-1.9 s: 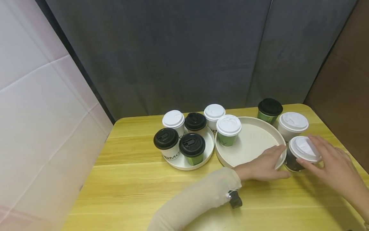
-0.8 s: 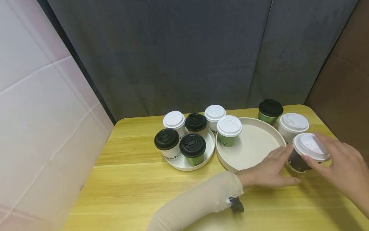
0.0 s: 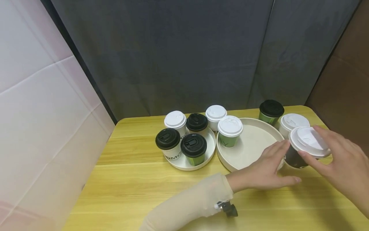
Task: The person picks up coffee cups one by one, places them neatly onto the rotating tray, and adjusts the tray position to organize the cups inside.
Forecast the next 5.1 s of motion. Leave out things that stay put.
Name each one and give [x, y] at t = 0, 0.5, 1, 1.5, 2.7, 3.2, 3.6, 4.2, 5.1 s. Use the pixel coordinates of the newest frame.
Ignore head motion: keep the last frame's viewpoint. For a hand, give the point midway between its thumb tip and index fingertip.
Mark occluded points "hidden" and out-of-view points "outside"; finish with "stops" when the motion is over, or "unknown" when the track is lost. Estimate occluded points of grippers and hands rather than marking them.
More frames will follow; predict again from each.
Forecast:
black paper cup with white lid: [304, 148] [291, 141] [271, 136] [254, 143] [239, 152] stops
left hand: [284, 157] [272, 152] [255, 147] [239, 153] [225, 163] [224, 163] [223, 163] [224, 177] [252, 191]
right hand: [296, 138] [283, 135] [264, 131] [245, 139] [230, 148] [229, 148] [229, 148] [242, 153] [260, 168]

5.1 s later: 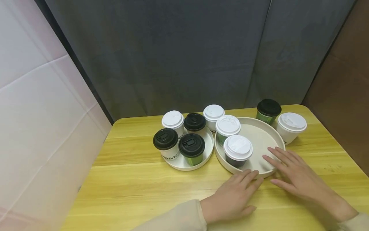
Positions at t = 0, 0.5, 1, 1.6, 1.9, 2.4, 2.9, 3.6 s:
black paper cup with white lid: [238, 152] [237, 152] [233, 148] [228, 143] [227, 140] [226, 138] stops
green paper cup with white lid: [228, 130] [228, 129] [229, 126] [233, 123] [236, 121] [238, 120] stops
left hand: [250, 191] [249, 188] [242, 186] [227, 178] [221, 175] [217, 171] [216, 170] [217, 147]
right hand: [258, 168] [259, 169] [255, 173] [249, 180] [245, 182] [239, 181] [237, 181] [235, 152]

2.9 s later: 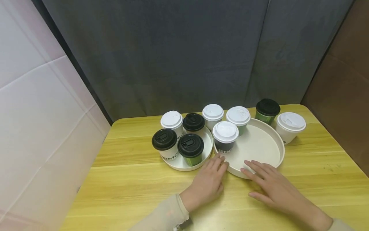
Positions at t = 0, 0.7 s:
left hand: [215, 170] [216, 147]
right hand: [236, 181] [234, 152]

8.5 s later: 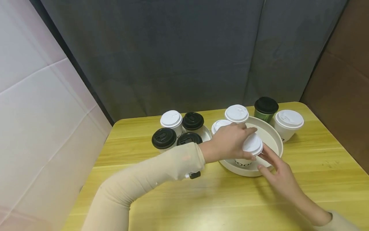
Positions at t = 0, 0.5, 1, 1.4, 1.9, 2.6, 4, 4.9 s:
white paper cup with white lid: [248, 150] [247, 152] [245, 153] [244, 153] [243, 153] [241, 151] stops
left hand: [246, 144] [244, 146] [241, 148] [241, 148] [239, 148] [246, 165] [241, 191] [243, 185]
right hand: [250, 152] [247, 155] [243, 157] [243, 158] [243, 158] [243, 158] [243, 156] [255, 166]

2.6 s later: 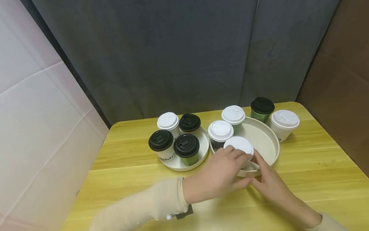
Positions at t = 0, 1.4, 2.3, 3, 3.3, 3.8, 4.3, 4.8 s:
black paper cup with white lid: [220, 135] [220, 135] [220, 135] [221, 128] [222, 125] [224, 123] [226, 122] [227, 120]
white paper cup with white lid: [238, 152] [237, 152] [236, 152] [228, 148] [225, 145] [223, 142] [221, 140] [221, 139]
green paper cup with white lid: [233, 119] [233, 119] [233, 119] [240, 119] [244, 120] [247, 120] [250, 120] [251, 120]
left hand: [242, 166] [238, 192] [240, 186] [231, 180] [225, 178] [219, 173] [215, 171] [214, 170]
right hand: [240, 159] [240, 157] [252, 166] [249, 168] [247, 169] [246, 169] [245, 169] [247, 167]

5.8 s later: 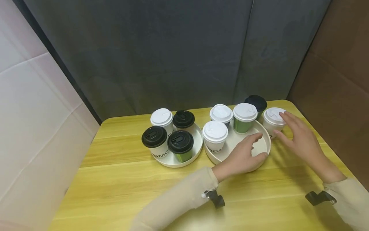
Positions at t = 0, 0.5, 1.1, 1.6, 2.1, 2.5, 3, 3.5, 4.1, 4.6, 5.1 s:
white paper cup with white lid: [274, 122] [274, 121] [273, 121] [273, 121] [277, 120] [281, 119] [279, 119] [272, 127] [258, 137] [248, 144] [245, 146]
left hand: [255, 143] [264, 134] [263, 129] [262, 129] [264, 127] [266, 125] [265, 128] [259, 138] [246, 153] [236, 161] [232, 163]
right hand: [268, 123] [267, 116] [265, 115] [266, 115] [270, 112] [275, 110] [273, 111] [266, 120] [251, 132] [241, 140] [238, 143]

